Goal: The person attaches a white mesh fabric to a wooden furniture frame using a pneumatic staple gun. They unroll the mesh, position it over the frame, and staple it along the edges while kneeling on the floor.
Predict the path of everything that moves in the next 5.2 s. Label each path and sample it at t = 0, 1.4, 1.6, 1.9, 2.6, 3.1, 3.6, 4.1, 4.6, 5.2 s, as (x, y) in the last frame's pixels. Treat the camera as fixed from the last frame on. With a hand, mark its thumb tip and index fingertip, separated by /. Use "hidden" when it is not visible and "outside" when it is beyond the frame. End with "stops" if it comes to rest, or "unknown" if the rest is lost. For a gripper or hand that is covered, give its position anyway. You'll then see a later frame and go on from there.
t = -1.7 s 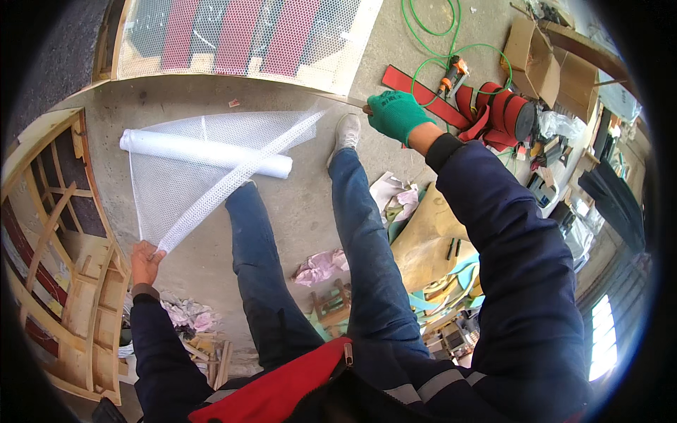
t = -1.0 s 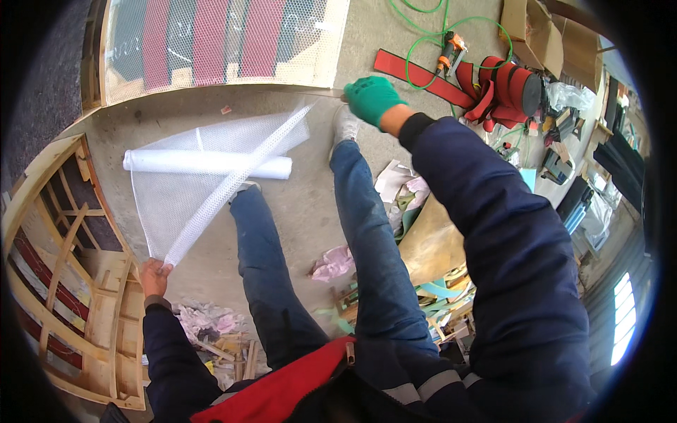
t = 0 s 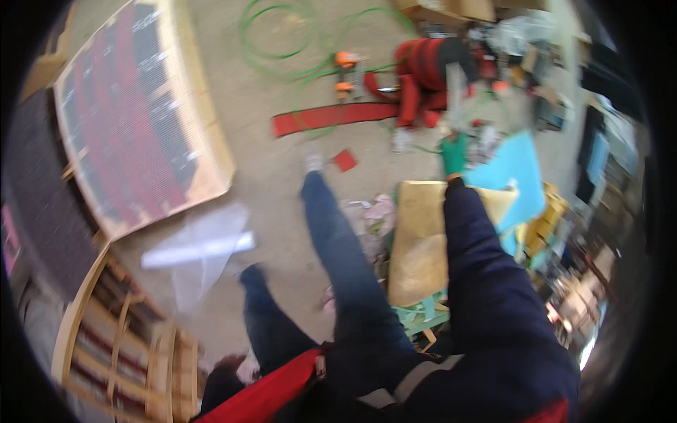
long knife with wooden handle: (455, 100) (468, 65) (468, 65) (468, 65) (468, 65) (468, 65) (468, 65) (468, 65) (468, 65) hidden
wooden sofa frame with red webbing: (122, 127) (122, 127) (130, 147) (168, 153) (164, 141) (171, 124) (110, 120) (28, 197) (26, 201) (19, 214)
left hand: (245, 363)/(241, 360) (62, 262)/(49, 269) (62, 256)/(46, 268) (60, 260)/(43, 270) (56, 265)/(43, 268) (44, 258)/(34, 264) (38, 327)/(34, 306) unknown
right hand: (448, 138)/(451, 133) (246, 149)/(254, 148) (252, 136)/(232, 131) (228, 104)/(230, 110) (237, 109)/(242, 113) (232, 99)/(232, 107) (31, 195)/(42, 207) (142, 78)/(160, 78) (361, 180)/(367, 190) unknown

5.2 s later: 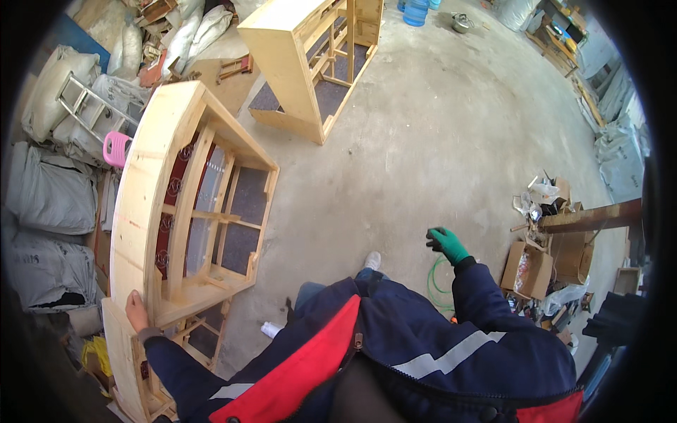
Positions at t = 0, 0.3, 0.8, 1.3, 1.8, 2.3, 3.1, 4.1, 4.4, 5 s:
wooden sofa frame with red webbing: (312, 63) (312, 63) (313, 44) (311, 54) (373, 94) (378, 154) (377, 134) (407, 136) stops
left hand: (134, 292)/(135, 291) (184, 172)/(185, 169) (256, 22)/(241, 23) (286, 17)/(264, 17) (325, 70)/(319, 70) (279, 87)/(265, 77) (321, 105)/(304, 86) (338, 399)/(337, 400) (353, 410)/(350, 411) (326, 385)/(327, 384)
right hand: (432, 231)/(428, 232) (430, 207)/(428, 209) (442, 190)/(439, 195) (429, 142)/(428, 143) (460, 126)/(447, 123) (492, 191)/(481, 195) (479, 251)/(468, 255) (422, 238)/(419, 239) (392, 280)/(389, 280) (332, 349)/(335, 344)

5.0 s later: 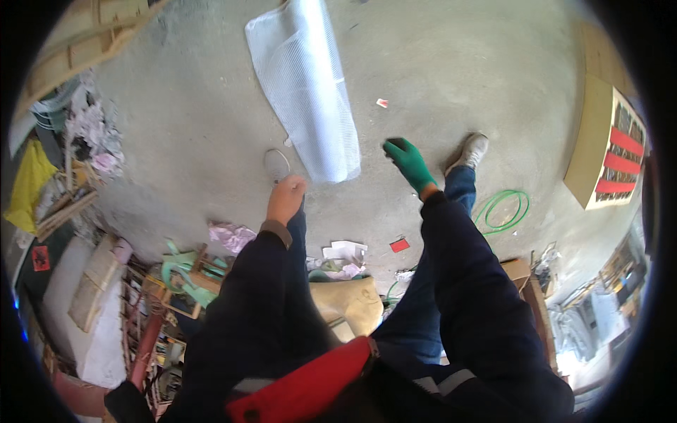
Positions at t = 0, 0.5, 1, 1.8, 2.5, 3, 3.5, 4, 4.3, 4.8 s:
white mesh roll: (317, 90) (324, 104) (335, 104) hidden (647, 223) hidden (637, 251) hidden hidden (642, 230)
left hand: (303, 184)/(300, 182) (294, 174)/(295, 172) (336, 103)/(311, 98) (567, 174)/(552, 158) (625, 255)/(630, 255) unknown
right hand: (386, 142)/(389, 137) (395, 117)/(398, 118) (506, 207)/(502, 200) (617, 335)/(619, 324) (626, 271)/(627, 264) (627, 294)/(631, 282) (612, 259)/(612, 252) (621, 290)/(625, 287) unknown

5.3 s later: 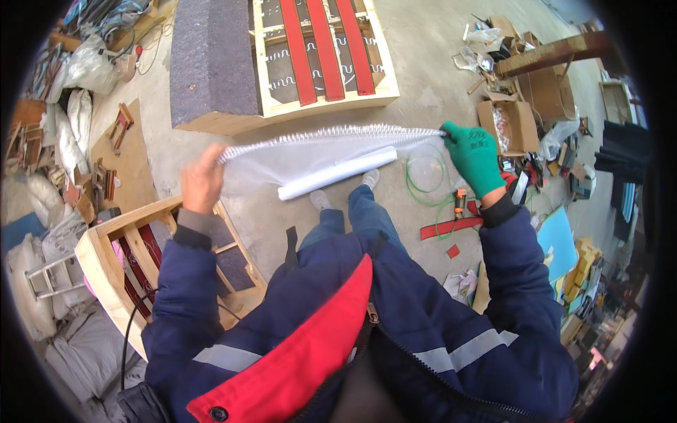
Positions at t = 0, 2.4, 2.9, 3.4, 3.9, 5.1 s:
white mesh roll: (336, 169) hidden hidden outside outside (350, 132)

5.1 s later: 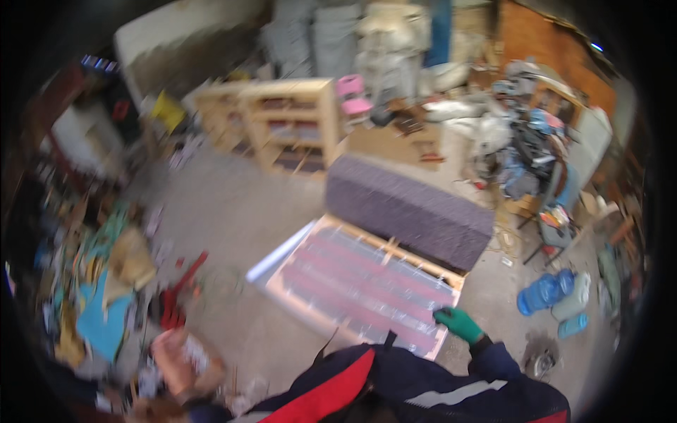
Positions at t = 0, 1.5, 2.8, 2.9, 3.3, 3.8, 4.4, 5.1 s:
orange pneumatic staple gun: (193, 287) (193, 287) (193, 287) (195, 288) (192, 288) (177, 284) (98, 233) (143, 219)
green air hose: (218, 291) (218, 291) (218, 291) (218, 291) (218, 291) (209, 286) (127, 256) (153, 244)
strip of staples: hidden hidden hidden hidden hidden (170, 340) (114, 280) hidden
left hand: (166, 336)/(172, 328) (201, 343)/(204, 346) (184, 347)/(183, 350) (185, 349)/(183, 352) (181, 348)/(179, 350) (167, 341)/(169, 341) (115, 279)/(116, 277) (144, 233)/(152, 243)
right hand: (434, 318)/(432, 315) (237, 265)/(238, 265) (202, 281)/(199, 284) (202, 281)/(200, 283) (200, 282)/(199, 284) (188, 278)/(185, 280) (111, 234)/(113, 237) (163, 219)/(157, 226)

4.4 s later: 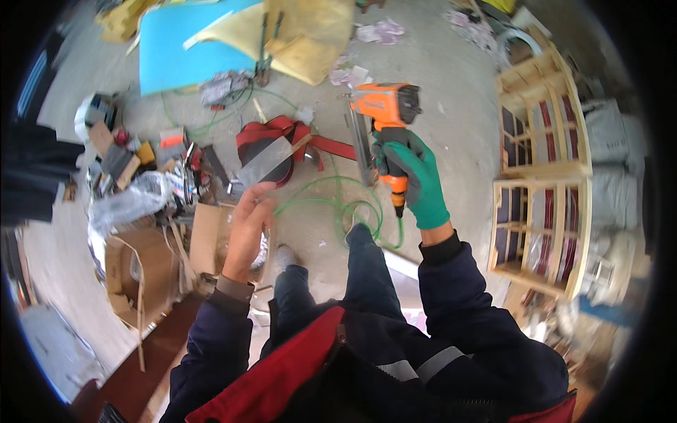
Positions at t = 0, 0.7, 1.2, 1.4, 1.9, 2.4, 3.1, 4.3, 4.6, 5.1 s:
orange pneumatic staple gun: (385, 135) (464, 388) outside outside outside outside outside outside outside hidden
green air hose: (354, 211) (418, 327) (417, 360) (405, 358) (399, 388) outside outside outside outside (380, 406)
left hand: (272, 208)/(275, 190) (440, 386)/(425, 378) outside outside outside outside outside (435, 420)/(437, 418) (450, 411)/(454, 409) (395, 417)/(394, 413)
right hand: (395, 150)/(381, 139) (466, 357)/(454, 354) (430, 407)/(428, 401) (412, 415)/(410, 410) outside outside outside outside outside (447, 421)/(448, 417)

